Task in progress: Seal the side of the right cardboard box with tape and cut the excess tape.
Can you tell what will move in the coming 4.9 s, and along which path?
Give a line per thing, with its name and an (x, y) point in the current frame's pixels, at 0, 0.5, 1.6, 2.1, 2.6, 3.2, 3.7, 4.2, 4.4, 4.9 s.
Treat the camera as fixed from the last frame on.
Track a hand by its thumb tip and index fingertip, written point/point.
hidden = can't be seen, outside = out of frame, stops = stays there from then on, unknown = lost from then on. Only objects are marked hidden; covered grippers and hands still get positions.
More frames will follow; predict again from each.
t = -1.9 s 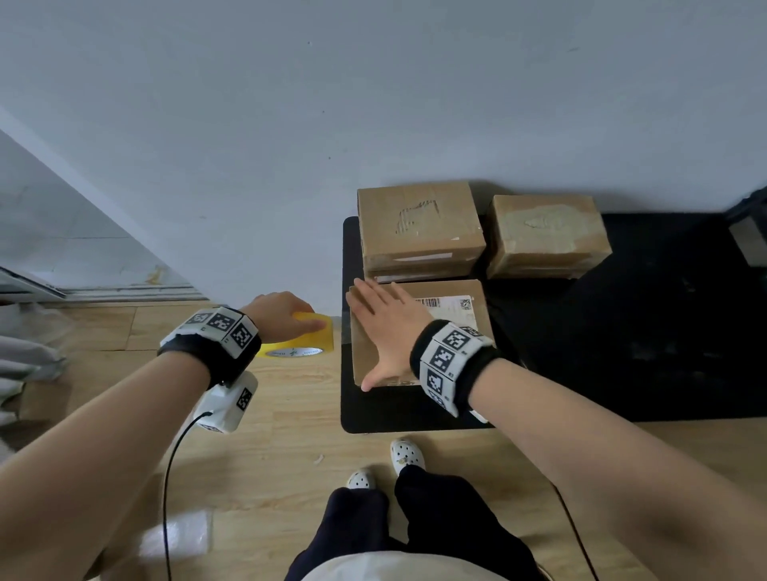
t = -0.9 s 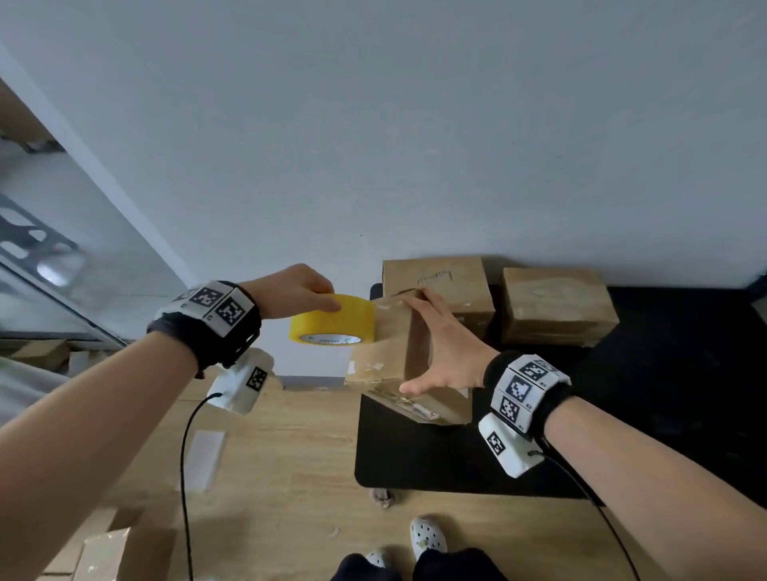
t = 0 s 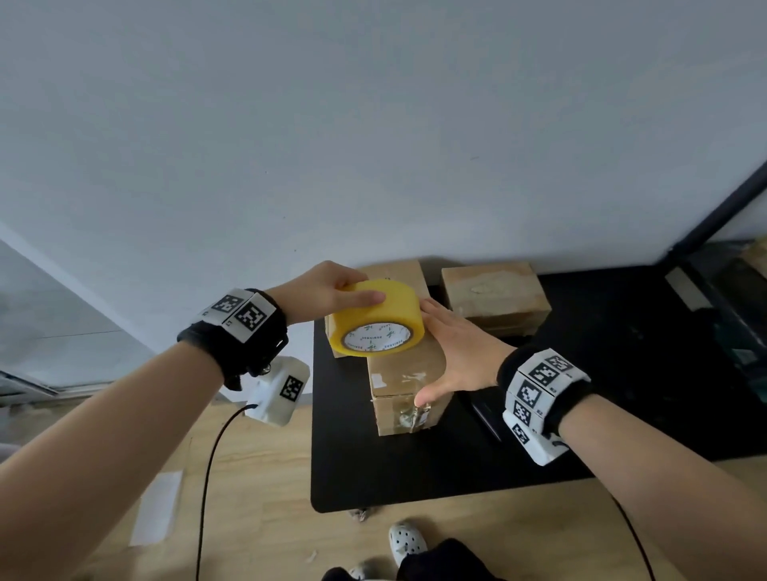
yellow tape roll: (376, 320) (310, 343) (319, 361) (326, 364) (307, 354) (382, 339) (414, 357) (324, 359) (323, 368) (323, 370)
cardboard box with shipping label: (407, 374) (406, 364) (397, 369) (399, 376) (385, 383) (385, 383) (391, 394) (384, 390) stops
left hand: (391, 296)/(374, 309) (336, 329)/(322, 338) (333, 344)/(334, 345) (341, 347)/(336, 352) (338, 335)/(320, 339) (398, 327)/(382, 325) (428, 344)/(405, 347) (367, 351)/(330, 352) (365, 354)/(339, 353) (360, 353)/(367, 346)
right hand: (410, 403)/(403, 309) (417, 400)/(412, 305) (389, 376)/(397, 320) (378, 416)/(350, 309) (381, 406)/(363, 322) (422, 424)/(414, 328) (429, 444)/(428, 343) (433, 432)/(426, 339) (433, 430)/(425, 339) (466, 421)/(480, 383)

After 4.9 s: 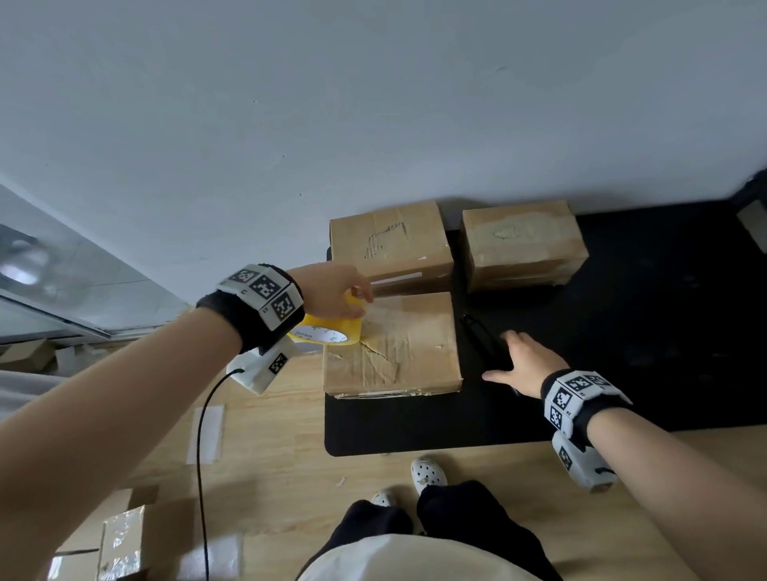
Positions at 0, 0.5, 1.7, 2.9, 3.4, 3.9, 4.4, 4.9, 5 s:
yellow tape roll: (327, 323) (331, 328) (333, 333) (331, 328) (330, 329) (328, 330) (326, 329) (280, 336) (281, 340)
black utility knife: (487, 344) (499, 342) (439, 376) (479, 353) hidden hidden hidden hidden hidden
left hand: (366, 306)/(375, 298) (358, 306)/(384, 313) (374, 307)/(395, 306) (361, 302)/(381, 306) (360, 303)/(380, 306) (372, 305)/(385, 300) (365, 310)/(362, 309) (299, 319)/(304, 321) (308, 323)/(297, 321)
right hand: (482, 375)/(501, 336) (499, 362)/(509, 348) (444, 365)/(437, 382) (483, 375)/(497, 363) (415, 359)/(420, 309) (410, 362)/(418, 311) (410, 362)/(417, 310) (398, 389)/(394, 306) (405, 385)/(401, 307)

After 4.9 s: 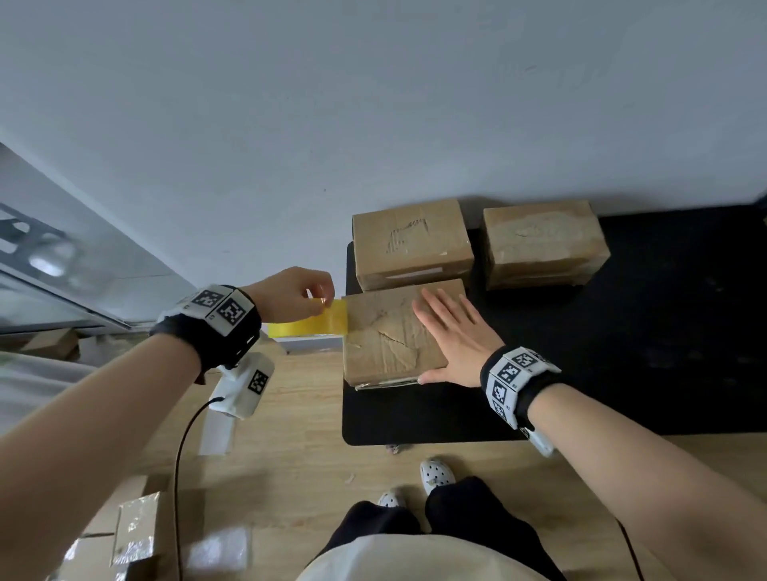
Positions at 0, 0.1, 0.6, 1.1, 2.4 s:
yellow tape roll: (308, 321) (308, 325) (362, 326) (356, 346) (365, 348)
cardboard box with shipping label: (405, 333) (409, 335) (466, 325) (476, 324) (476, 324)
left hand: (324, 307)/(330, 309) (332, 312)/(323, 309) (366, 335)/(356, 327) (378, 369)/(375, 345) (454, 326)/(432, 292)
right hand: (417, 381)/(414, 300) (423, 377)/(421, 300) (478, 370)/(480, 294) (489, 368)/(499, 289) (490, 321)/(493, 282)

